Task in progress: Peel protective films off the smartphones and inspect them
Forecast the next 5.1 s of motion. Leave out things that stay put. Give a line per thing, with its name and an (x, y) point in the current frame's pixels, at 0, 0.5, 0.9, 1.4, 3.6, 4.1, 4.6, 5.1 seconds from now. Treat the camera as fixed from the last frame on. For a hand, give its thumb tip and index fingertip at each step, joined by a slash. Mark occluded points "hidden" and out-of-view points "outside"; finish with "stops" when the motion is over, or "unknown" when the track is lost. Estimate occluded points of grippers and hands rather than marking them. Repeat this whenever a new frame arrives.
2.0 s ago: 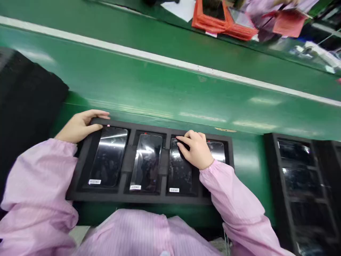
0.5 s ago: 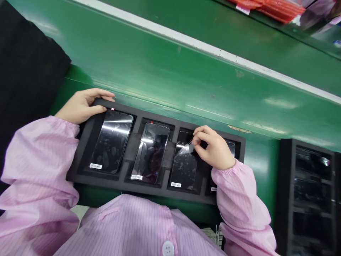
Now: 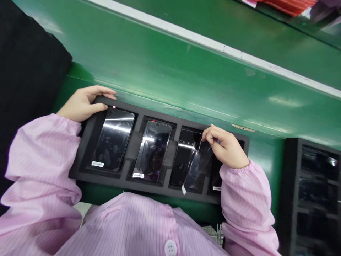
black smartphone: (186, 159) (186, 159) (186, 159) (186, 159) (213, 169) (220, 175) (220, 175) (227, 179)
clear protective film with red tab: (196, 164) (200, 164) (197, 163) (197, 164) hidden (242, 184) (241, 185) (254, 189)
left hand: (110, 105)/(115, 93) (111, 107)/(114, 94) (111, 106)/(115, 94) (174, 163)/(171, 160) (195, 238)/(208, 162) (199, 222)/(216, 193) (200, 191)/(202, 212) (199, 194)/(210, 214)

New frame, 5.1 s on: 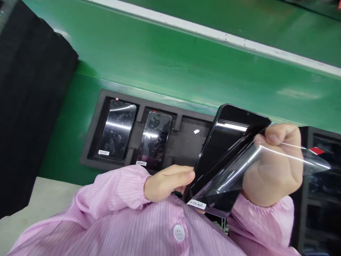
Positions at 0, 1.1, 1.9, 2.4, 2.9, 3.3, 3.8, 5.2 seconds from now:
black smartphone: (226, 161) (224, 162) (224, 165) (221, 167) (218, 167) stops
clear protective film with red tab: (253, 168) (250, 170) (243, 170) (243, 171) (237, 168) (237, 167) hidden (235, 166)
left hand: (197, 171)/(209, 193) (198, 175)/(196, 199) (196, 215)/(214, 212) (191, 218)/(215, 212) (191, 218)/(214, 198) (190, 216)/(209, 199) (189, 211)/(200, 198) (191, 204)/(199, 191)
right hand: (254, 140)/(268, 148) (250, 140)/(265, 148) (243, 138)/(260, 140) (238, 139)/(256, 141) (236, 133)/(243, 140) (237, 137)/(244, 149) unknown

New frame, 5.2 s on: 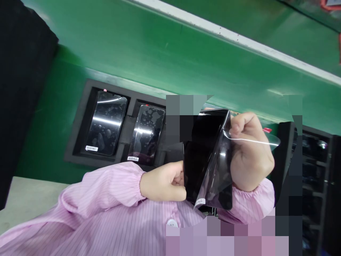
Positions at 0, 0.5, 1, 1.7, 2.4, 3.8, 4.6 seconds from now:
black smartphone: (208, 159) (209, 160) (211, 160) (215, 160) (210, 158) (211, 156) (213, 156)
clear protective film with red tab: (226, 157) (230, 160) (234, 161) (244, 163) (236, 163) (236, 163) (239, 163)
left hand: (183, 196)/(191, 183) (186, 192)/(188, 188) (189, 192)/(194, 193) (183, 194)/(192, 195) (190, 209)/(203, 192) (184, 218)/(196, 196) (183, 216)/(203, 193)
right hand: (228, 130)/(232, 134) (229, 130)/(241, 131) (237, 131)/(249, 131) (245, 136)/(254, 140) (233, 126)/(236, 145) (235, 123)/(238, 135) (238, 126)/(237, 139)

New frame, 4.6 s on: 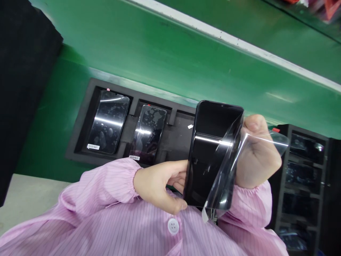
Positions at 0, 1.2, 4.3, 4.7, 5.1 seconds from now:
black smartphone: (214, 155) (210, 152) (197, 154) (201, 155) (200, 153)
clear protective film with red tab: (238, 162) hidden (197, 154) (201, 155) (200, 153)
left hand: (183, 213)/(203, 190) (182, 208)/(198, 187) (185, 180)/(190, 164) (181, 186)/(191, 173) (180, 184)/(188, 172)

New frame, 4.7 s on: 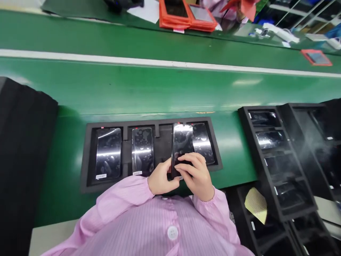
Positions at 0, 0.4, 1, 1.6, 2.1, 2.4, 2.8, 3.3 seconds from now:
left hand: (178, 179)/(182, 166) (177, 177)/(180, 166) (177, 177)/(178, 166) (177, 177)/(179, 166) (176, 174)/(177, 149) (176, 175)/(181, 151) (175, 175)/(182, 154) (177, 176)/(175, 147)
right hand: (181, 166)/(177, 168) (177, 163)/(172, 163) (176, 160)/(172, 160) (178, 159)/(172, 159) (185, 153)/(182, 153) (185, 153)/(182, 153) (186, 153)/(185, 149) (186, 156)/(184, 157)

